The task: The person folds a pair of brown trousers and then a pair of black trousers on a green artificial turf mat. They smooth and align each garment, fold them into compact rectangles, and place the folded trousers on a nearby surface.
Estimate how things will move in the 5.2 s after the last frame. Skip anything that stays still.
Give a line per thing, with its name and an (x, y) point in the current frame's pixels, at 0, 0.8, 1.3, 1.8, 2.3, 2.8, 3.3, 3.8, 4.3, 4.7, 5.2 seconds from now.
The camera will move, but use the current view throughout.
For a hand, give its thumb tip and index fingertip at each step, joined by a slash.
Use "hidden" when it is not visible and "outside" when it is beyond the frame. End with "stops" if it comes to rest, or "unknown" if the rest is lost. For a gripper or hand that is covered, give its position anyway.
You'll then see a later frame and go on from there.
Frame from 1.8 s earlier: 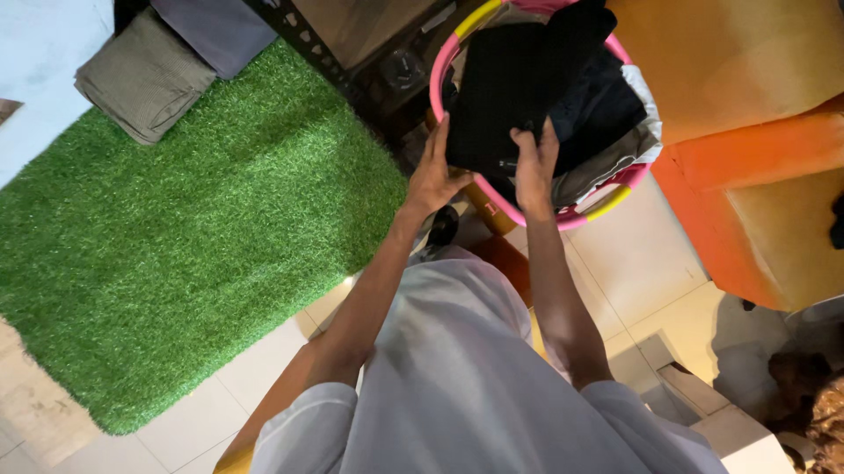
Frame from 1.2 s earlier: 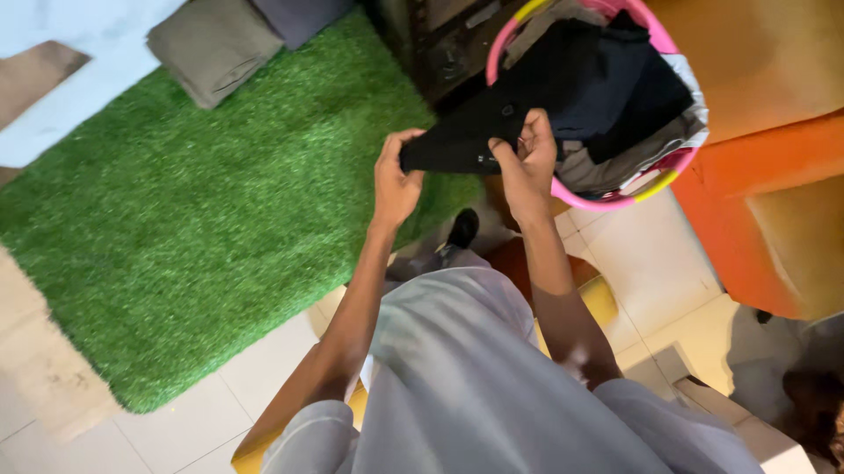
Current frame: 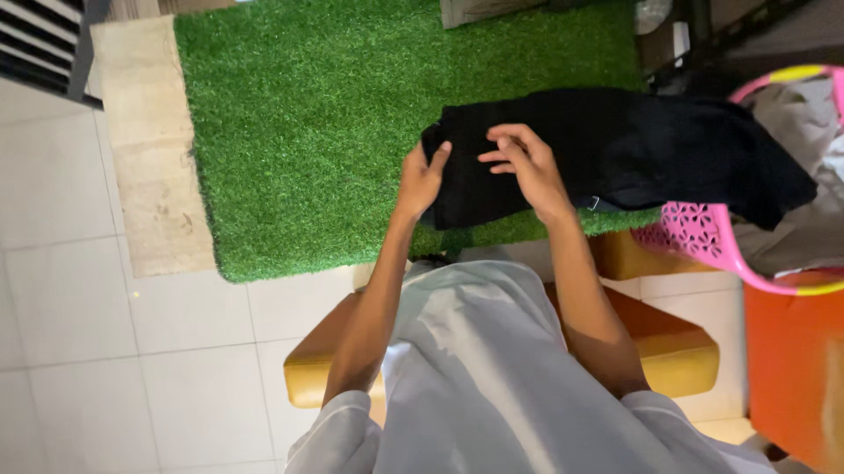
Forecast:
black trousers: (613, 151) (490, 148) (405, 143) (379, 143) (386, 144) (380, 134) (376, 134) (368, 140) (370, 144) (375, 141) (370, 146)
left hand: (449, 144)/(449, 134) (279, 134)/(286, 133) (189, 154)/(193, 149) (218, 195)/(184, 190) (217, 208)/(203, 226) (207, 201)/(194, 219) (197, 197)/(181, 207) (186, 197)/(165, 201) (186, 199)/(167, 203) (203, 186)/(157, 187) (291, 131)/(281, 109)
right hand: (505, 139)/(493, 133) (575, 188)/(589, 189) (515, 169)/(514, 166) (480, 179)/(483, 176) (507, 167)/(508, 172) (514, 163)/(518, 161) (520, 157)/(533, 157) (555, 147)/(546, 150) (564, 155)/(563, 166) (592, 148)/(603, 147) (569, 109)/(570, 96)

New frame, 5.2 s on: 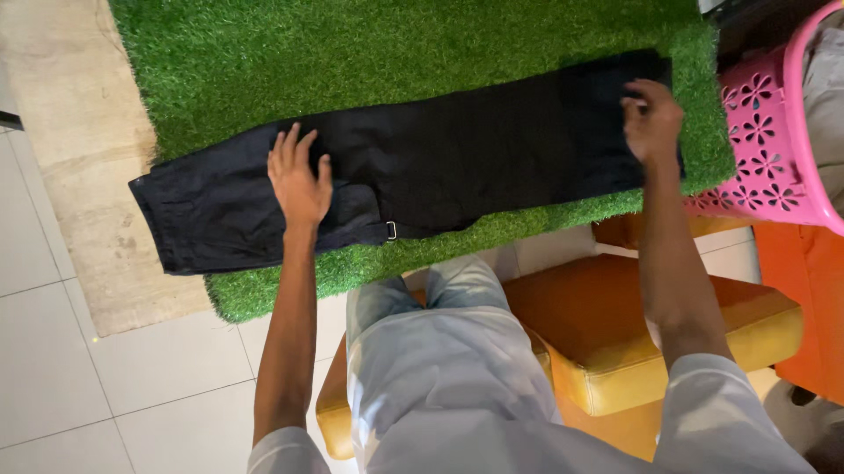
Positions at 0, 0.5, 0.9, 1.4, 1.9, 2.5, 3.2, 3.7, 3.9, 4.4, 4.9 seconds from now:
left hand: (323, 157)/(310, 131) (362, 125)/(358, 118) (361, 117)/(355, 114) (472, 220)/(472, 194) (466, 216)/(465, 208) (472, 203)/(472, 175) (476, 195)/(467, 151) (478, 195)/(468, 151) (478, 194)/(469, 150) (478, 194)/(466, 150) (455, 189)/(440, 149)
right hand: (631, 102)/(633, 87) (597, 74)/(593, 70) (593, 69)/(595, 50) (544, 189)/(549, 163) (559, 186)/(558, 182) (529, 185)/(529, 166) (643, 129)/(677, 109) (656, 145)/(685, 129) (597, 145)/(622, 115) (571, 128)/(590, 95) (465, 170)/(461, 140)

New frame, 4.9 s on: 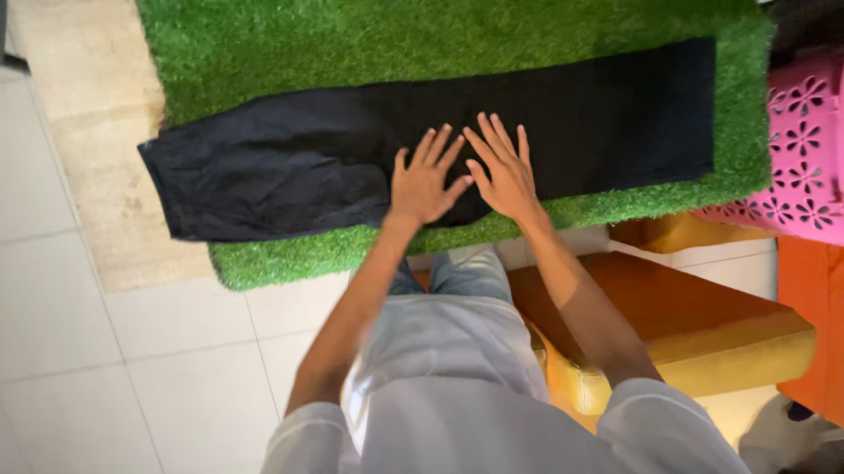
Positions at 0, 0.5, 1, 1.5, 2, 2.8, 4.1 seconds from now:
black trousers: (429, 147) (428, 153) (416, 155) (409, 164) (401, 161) (394, 162) (404, 147)
left hand: (466, 180)/(455, 135) (253, 192)/(224, 161) (306, 212)/(275, 186) (369, 241)/(369, 201) (371, 217)/(369, 190) (360, 215)/(356, 190) (405, 180)/(379, 141)
right hand: (480, 160)/(479, 128) (538, 135)/(550, 101) (456, 167)/(479, 132) (434, 202)/(447, 160) (455, 211)/(458, 207) (449, 224)/(451, 213) (468, 185)/(476, 154)

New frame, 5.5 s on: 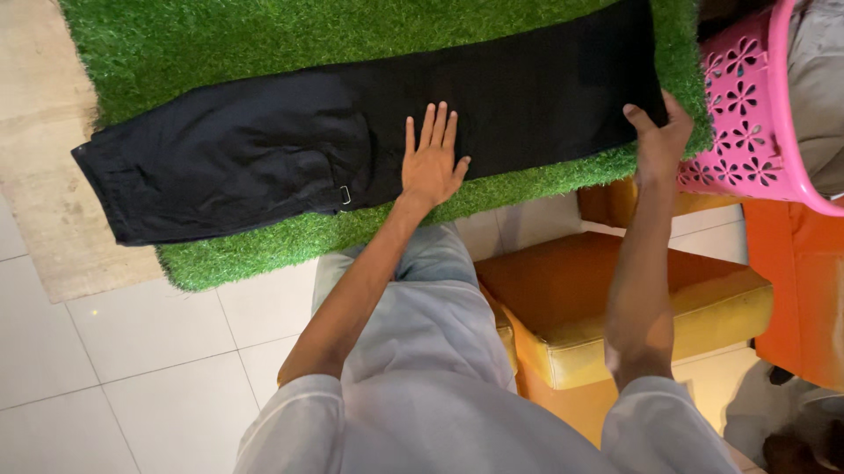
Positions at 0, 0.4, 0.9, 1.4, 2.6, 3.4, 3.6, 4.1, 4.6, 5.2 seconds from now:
black trousers: (389, 132) (328, 131) (334, 130) (335, 130) (334, 137) (329, 144) (330, 147) (288, 153) (281, 154) (271, 159)
left hand: (467, 157)/(452, 112) (490, 91)/(471, 82) (481, 89)/(467, 73) (476, 76)/(469, 85) (501, 107)/(483, 60) (498, 106)/(481, 61) (507, 111)/(489, 77) (436, 69)/(447, 67) (374, 92)/(369, 88) (339, 151)/(333, 131)
right hand: (625, 112)/(640, 90) (502, 151)/(503, 116) (486, 167)/(489, 133) (480, 170)/(480, 150) (548, 151)/(565, 134) (532, 155)/(539, 140) (519, 153)/(531, 136) (454, 180)/(451, 164) (408, 199)/(395, 172) (401, 204)/(384, 171)

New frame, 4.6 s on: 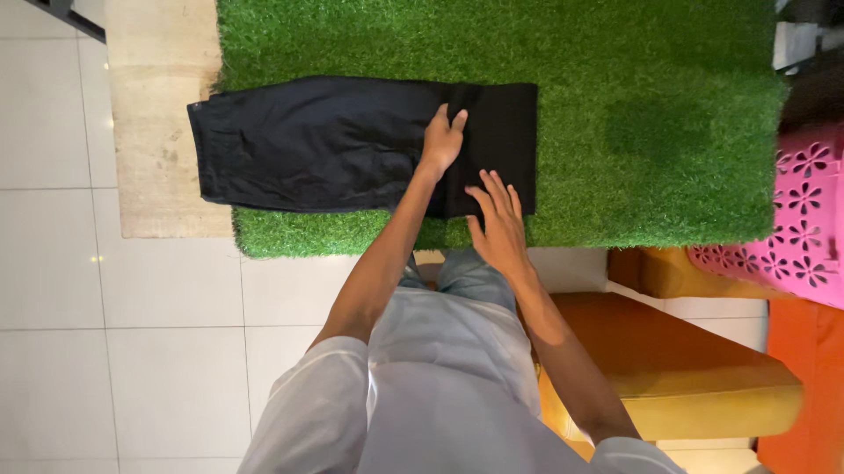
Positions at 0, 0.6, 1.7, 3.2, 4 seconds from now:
left hand: (462, 112)/(457, 107) (424, 156)/(424, 138) (446, 170)/(449, 164) (475, 166)/(474, 134) (460, 156)/(450, 130)
right hand: (473, 217)/(469, 189) (464, 219)/(460, 186) (517, 187)/(519, 166) (517, 190)/(525, 166) (467, 214)/(468, 177)

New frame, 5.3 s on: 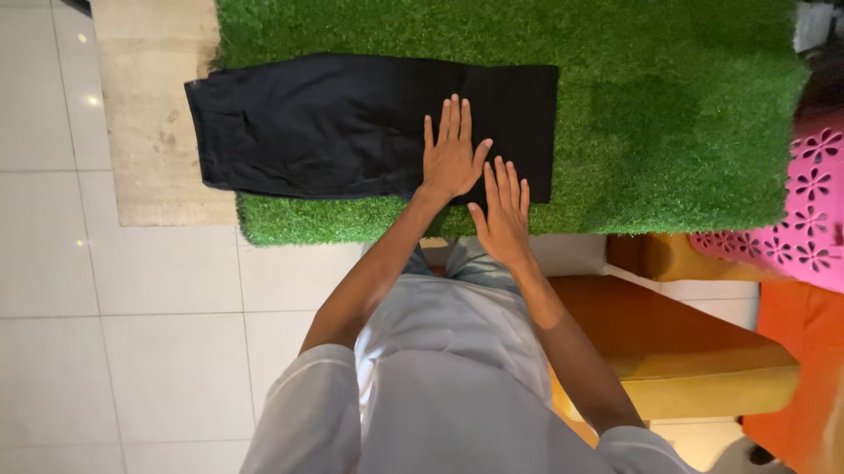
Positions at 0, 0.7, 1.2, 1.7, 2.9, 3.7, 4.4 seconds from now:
black trousers: (376, 128) (374, 126) (367, 122) (323, 126) (322, 131) (327, 126) (322, 119)
left hand: (489, 141)/(461, 100) (500, 172)/(470, 132) (473, 138)/(458, 113) (387, 72)/(421, 79) (398, 133)/(354, 81) (404, 116)/(372, 66) (339, 116)/(331, 73)
right hand: (472, 205)/(490, 165) (533, 178)/(552, 158) (489, 180)/(496, 153) (376, 203)/(390, 150) (450, 235)/(457, 226) (458, 217)/(452, 215) (465, 142)/(467, 140)

